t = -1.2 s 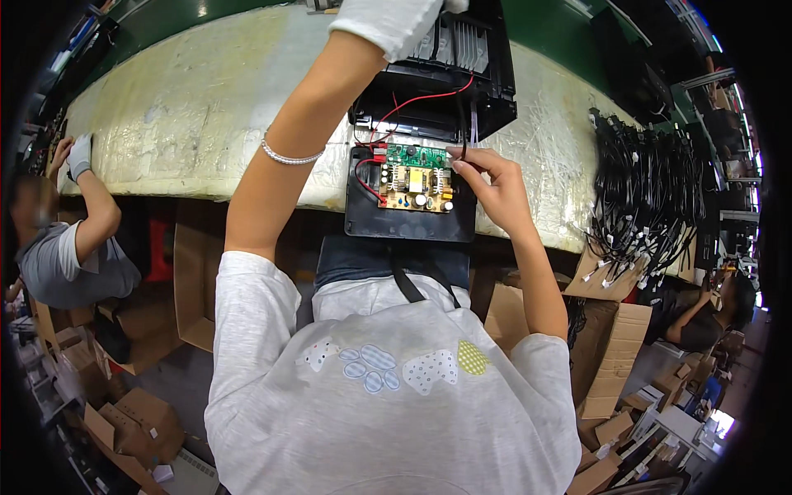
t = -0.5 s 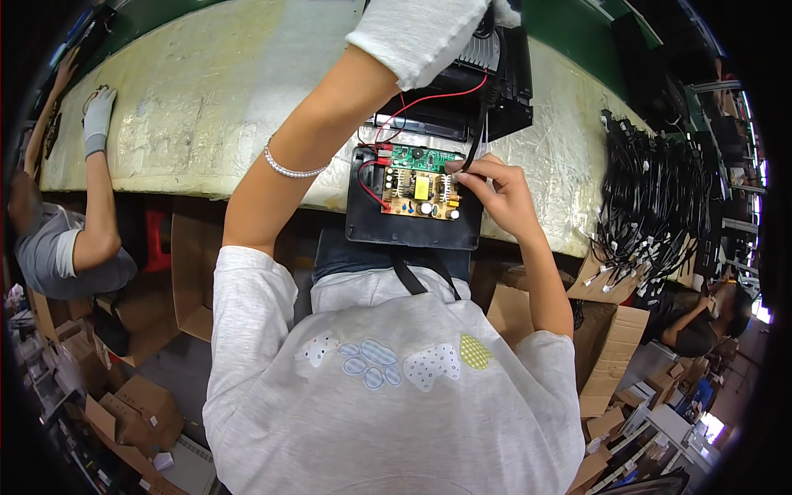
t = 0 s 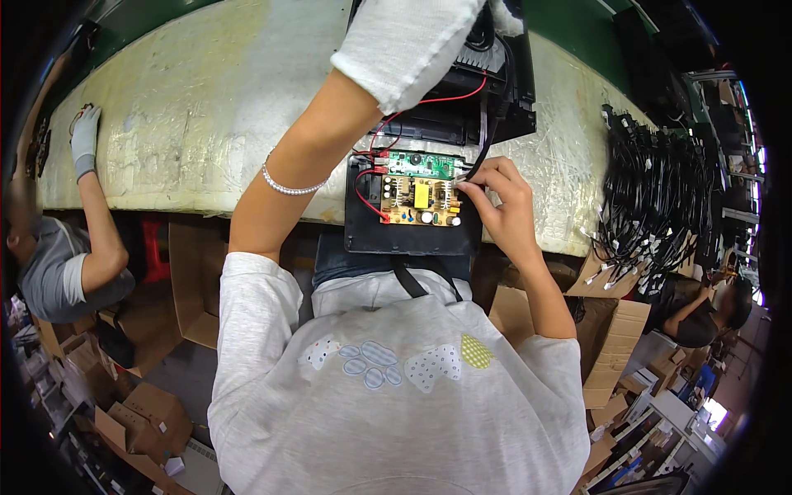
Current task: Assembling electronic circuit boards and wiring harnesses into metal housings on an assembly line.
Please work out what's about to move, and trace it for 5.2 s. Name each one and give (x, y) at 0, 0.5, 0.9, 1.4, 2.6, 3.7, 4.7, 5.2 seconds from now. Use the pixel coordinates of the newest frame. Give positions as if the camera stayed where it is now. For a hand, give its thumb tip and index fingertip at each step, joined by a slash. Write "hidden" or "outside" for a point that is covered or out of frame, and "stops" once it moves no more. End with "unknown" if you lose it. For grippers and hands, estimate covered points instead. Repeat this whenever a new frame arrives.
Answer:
black power cable: (493, 126) (477, 121) (477, 121) (462, 120) (479, 112) (482, 105) (474, 104) (476, 101)
thin white cable tie: hidden hidden (517, 119) (495, 150) (480, 156) (490, 156) (488, 150) (480, 142)
left hand: outside outside (438, 154)/(428, 152) (470, 156)/(470, 146) (460, 160)/(476, 149) (468, 161)/(491, 154) (479, 152)/(452, 134) (480, 145)/(447, 129)
right hand: (466, 185)/(469, 179) (526, 172)/(528, 162) (521, 135)/(521, 127) (489, 152)/(484, 150) (481, 163)/(487, 155) (487, 162)/(486, 157) (499, 146)/(494, 146) (492, 139)/(475, 137)

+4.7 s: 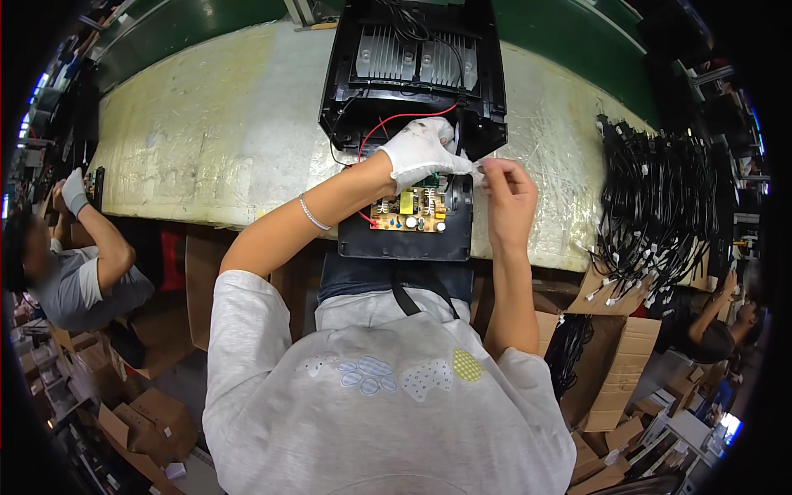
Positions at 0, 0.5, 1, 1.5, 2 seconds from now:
thin white cable tie: (476, 167) (468, 160) (456, 155) hidden hidden
left hand: (466, 169)/(440, 154) (466, 162)/(435, 148) (401, 261)/(396, 223) (385, 291)/(392, 284) (389, 214)/(378, 178)
right hand: (488, 163)/(483, 163) (480, 156)/(464, 155) (510, 179)/(510, 168) (399, 159)/(370, 152) (401, 167)/(414, 137)

